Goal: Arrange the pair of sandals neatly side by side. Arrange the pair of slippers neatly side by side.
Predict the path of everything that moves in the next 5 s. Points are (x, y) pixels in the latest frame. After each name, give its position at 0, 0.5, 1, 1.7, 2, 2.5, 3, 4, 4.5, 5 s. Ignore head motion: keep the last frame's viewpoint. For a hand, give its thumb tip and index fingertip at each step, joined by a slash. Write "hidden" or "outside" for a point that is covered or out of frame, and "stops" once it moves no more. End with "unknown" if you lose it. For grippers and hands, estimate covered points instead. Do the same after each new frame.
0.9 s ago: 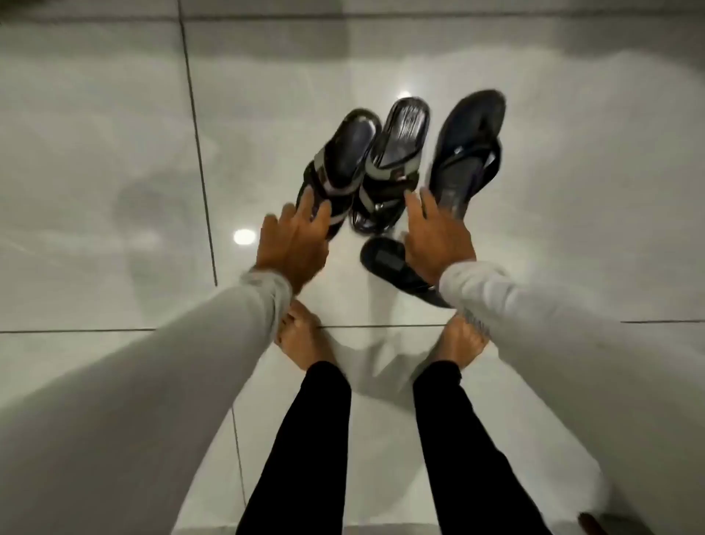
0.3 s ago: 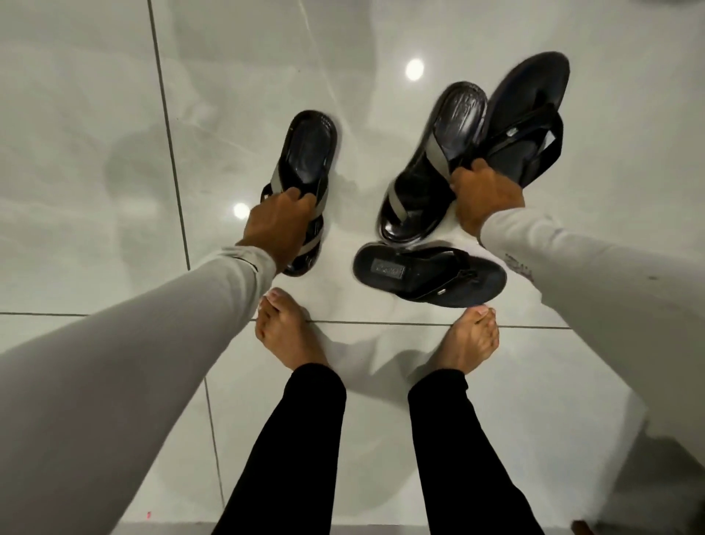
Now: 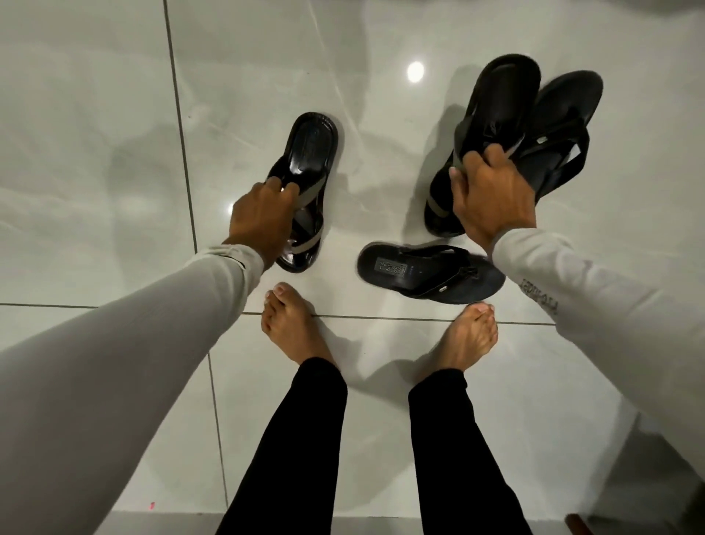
black sandal with grey straps: (302, 190) (215, 186) (236, 194) (246, 198) stops
black sandal with grey straps: (483, 143) (309, 185) (287, 192) (303, 197) stops
black flip-flop slipper: (431, 274) (431, 274) (431, 274) (431, 274) (431, 274) (431, 274) (427, 255) (405, 185) (414, 196) (415, 194)
black flip-flop slipper: (553, 141) (553, 141) (553, 141) (553, 141) (553, 141) (553, 141) (560, 160) (554, 214) (493, 190) (485, 190)
left hand: (278, 217)/(282, 199) (210, 208)/(212, 197) (225, 199)/(227, 194) (239, 200)/(236, 197) (244, 205)/(237, 190) (436, 274)/(427, 242) (461, 245)/(452, 244) (425, 222)/(426, 207) (435, 231)/(439, 220) (420, 248)/(421, 185)
right hand: (459, 167)/(475, 172) (296, 184)/(307, 183) (273, 202)/(278, 198) (296, 216)/(291, 200) (290, 213)/(285, 184) (517, 214)/(544, 166) (551, 168)/(569, 126) (529, 233)/(538, 249) (472, 216)/(485, 228) (485, 240)/(493, 175)

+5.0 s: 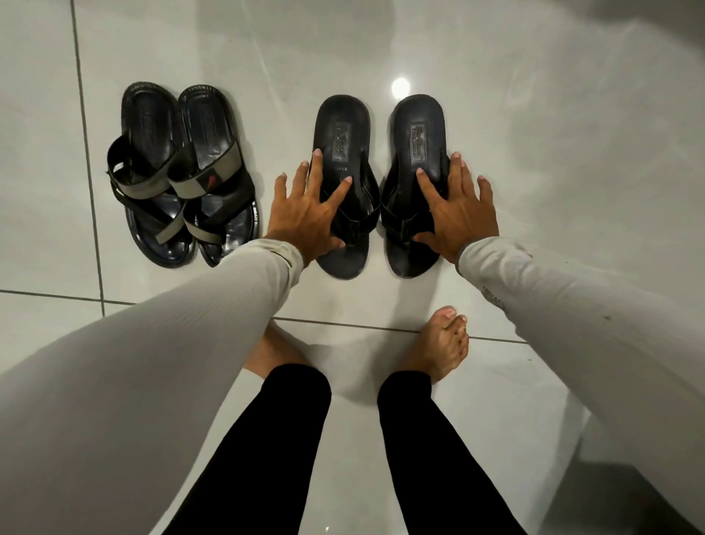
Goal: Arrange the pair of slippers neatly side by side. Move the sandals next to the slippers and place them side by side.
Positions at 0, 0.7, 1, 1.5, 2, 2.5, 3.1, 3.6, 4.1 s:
black sandal with grey straps: (151, 174) (151, 174) (151, 174) (151, 174) (151, 174) (151, 174) (158, 174) (180, 169) (179, 57)
black sandal with grey straps: (214, 174) (214, 174) (214, 174) (214, 174) (214, 174) (214, 174) (214, 180) (231, 176) (233, 67)
black flip-flop slipper: (345, 185) (340, 189) (404, 156) (560, 104) (581, 93) (569, 101) stops
black flip-flop slipper: (415, 184) (412, 192) (474, 164) (632, 111) (652, 103) (625, 141) stops
left hand: (344, 243)/(347, 173) (349, 232)/(349, 177) (436, 193)/(423, 140) (601, 131)/(591, 80) (621, 125)/(618, 67) (395, 152)/(404, 46) (123, 233)/(103, 154) (169, 182)/(152, 110) (155, 70)/outside
right hand: (416, 239)/(425, 169) (389, 245)/(399, 188) (474, 211)/(474, 156) (639, 167)/(643, 101) (661, 160)/(670, 88) (520, 202)/(520, 110) (222, 234)/(199, 153) (235, 186)/(208, 130) (220, 65)/outside

